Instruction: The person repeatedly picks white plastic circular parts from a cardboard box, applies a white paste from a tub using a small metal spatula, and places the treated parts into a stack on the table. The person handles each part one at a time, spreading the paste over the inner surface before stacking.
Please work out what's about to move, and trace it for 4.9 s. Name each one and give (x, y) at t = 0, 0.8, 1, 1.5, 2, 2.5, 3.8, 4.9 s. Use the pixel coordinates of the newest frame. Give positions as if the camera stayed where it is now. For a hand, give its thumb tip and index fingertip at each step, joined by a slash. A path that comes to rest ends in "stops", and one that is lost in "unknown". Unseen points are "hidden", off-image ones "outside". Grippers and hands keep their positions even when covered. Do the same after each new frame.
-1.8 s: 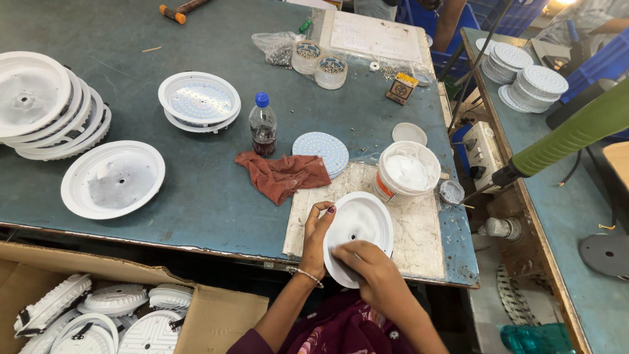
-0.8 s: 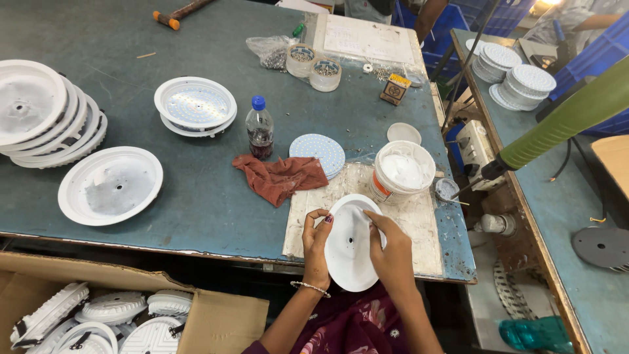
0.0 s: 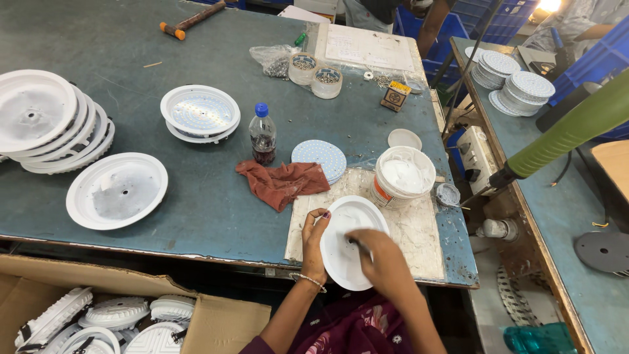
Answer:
white round plastic housing: (354, 243) (380, 233) stops
small metal spatula: (361, 247) (399, 232) (400, 234) (401, 234) (405, 231) (348, 216) (344, 249) (376, 222)
round LED board: (319, 160) (319, 160) (321, 158) (324, 144) (328, 189) (333, 228) (341, 244) (330, 242)
left hand: (325, 216)/(328, 213) (342, 163)/(316, 132) (346, 168)/(321, 128) (350, 157)/(328, 115) (281, 160)/(342, 155) (297, 219)/(334, 202) (317, 230)/(348, 226) (308, 234)/(334, 211)
right hand: (361, 248)/(349, 234) (403, 232)/(393, 227) (405, 232)/(394, 228) (405, 233)/(393, 229) (416, 232)/(401, 227) (348, 231)/(353, 208) (346, 252)/(341, 244) (367, 222)/(367, 214)

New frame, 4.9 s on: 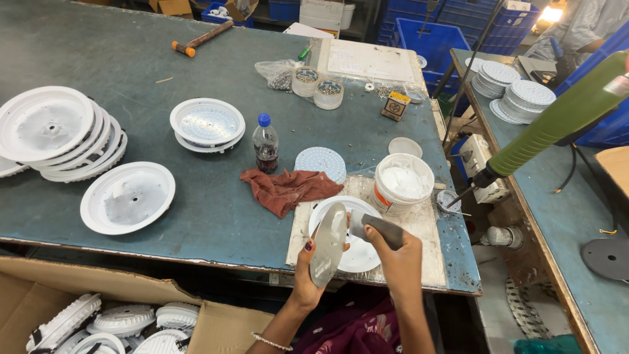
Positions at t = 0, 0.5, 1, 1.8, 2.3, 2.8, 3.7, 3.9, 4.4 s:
small metal spatula: (376, 229) (366, 243) (377, 238) (385, 244) (383, 272) (368, 280) (390, 277) (396, 268) (394, 273)
round LED board: (328, 245) (339, 252) (346, 253) (357, 254) (356, 255) (357, 250) (361, 253) (364, 249) (371, 240)
left hand: (310, 240)/(335, 219) (326, 250)/(344, 220) (335, 259)/(351, 217) (347, 249)/(363, 221) (339, 244)/(362, 230) (335, 228)/(372, 232) (335, 225)/(372, 230) (342, 232)/(371, 225) (369, 246)/(364, 204)
right hand: (367, 229)/(368, 222) (356, 246)/(358, 230) (370, 235)/(372, 230) (375, 244)/(378, 229) (373, 264)/(376, 250) (360, 274)/(361, 260) (389, 285)/(383, 271) (389, 267)/(390, 255) (382, 273)/(388, 258)

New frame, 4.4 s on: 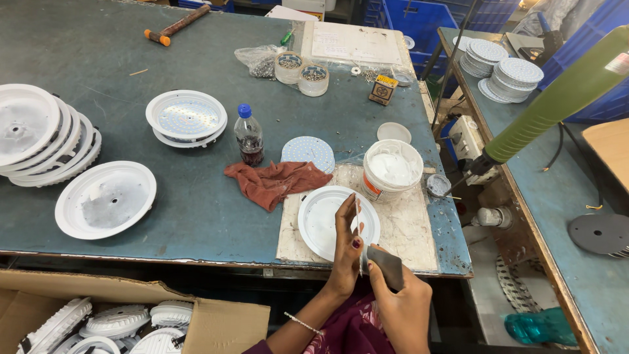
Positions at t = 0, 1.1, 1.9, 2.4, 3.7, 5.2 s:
small metal spatula: (383, 265) (372, 252) (374, 228) (386, 290) (378, 294) (414, 224)
round LED board: (359, 234) (350, 239) (359, 249) (356, 251) (345, 241) (338, 227)
left hand: (357, 240)/(351, 196) (325, 227)/(359, 217) (334, 224)/(367, 222) (324, 221)/(367, 222) (310, 217)/(353, 209) (318, 243)/(306, 221)
right hand: (371, 266)/(377, 251) (367, 255)/(360, 239) (375, 232)/(370, 215) (388, 290)/(372, 275) (385, 302)/(371, 275) (410, 225)/(413, 214)

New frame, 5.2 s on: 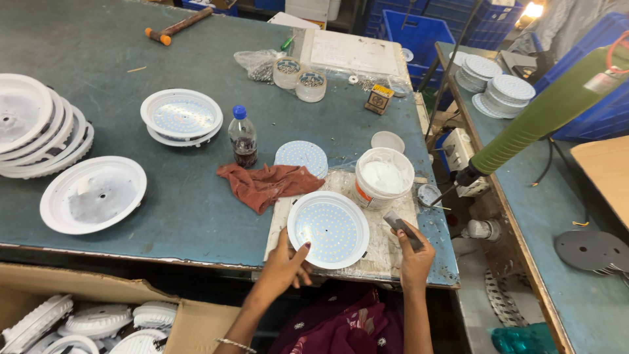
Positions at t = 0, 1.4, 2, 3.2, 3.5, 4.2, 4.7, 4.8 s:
white round plastic housing: (327, 230) (166, 105) (176, 108) (171, 127) stops
round LED board: (327, 231) (170, 107) (178, 110) (171, 126) stops
left hand: (306, 246)/(295, 225) (161, 130)/(142, 116) (162, 114)/(154, 108) (235, 327)/(236, 328) (305, 277)/(303, 261) (313, 259)/(303, 249) (285, 257)/(279, 252) (273, 257)/(268, 254)

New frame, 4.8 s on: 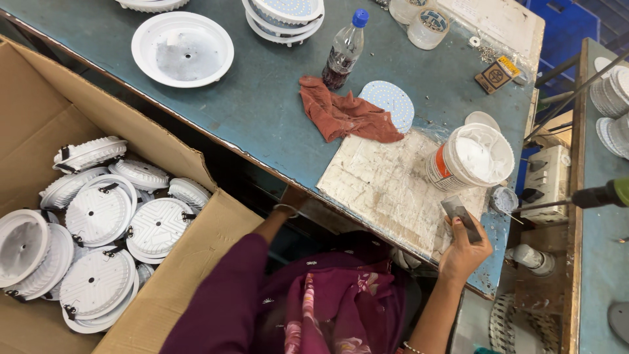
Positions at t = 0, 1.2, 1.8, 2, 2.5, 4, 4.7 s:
white round plastic housing: (98, 283) (98, 283) (96, 285) (97, 289) (105, 282) (382, 189) (385, 181)
left hand: (310, 190)/(305, 185) (135, 253)/(68, 263) (145, 266)/(73, 268) (145, 264)/(73, 272) (145, 270)/(85, 274) (353, 175)/(357, 176) (344, 250)/(349, 225)

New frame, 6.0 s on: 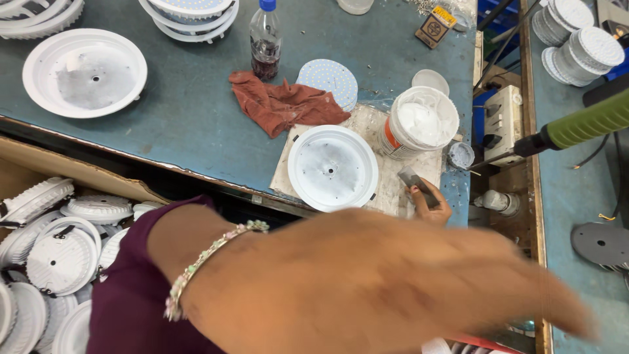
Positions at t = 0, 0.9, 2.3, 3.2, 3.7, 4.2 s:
small metal spatula: (418, 188) (417, 189) (392, 189) (401, 194) (457, 118) (432, 126)
left hand: (448, 312)/(447, 255) (200, 151)/(220, 130) (308, 141)/(317, 121) (324, 139)/(337, 145) stops
right hand: (415, 189)/(420, 180) (412, 189)/(416, 181) (400, 190)/(393, 177) (411, 195)/(404, 181) (460, 124)/(468, 113) (430, 133)/(424, 127)

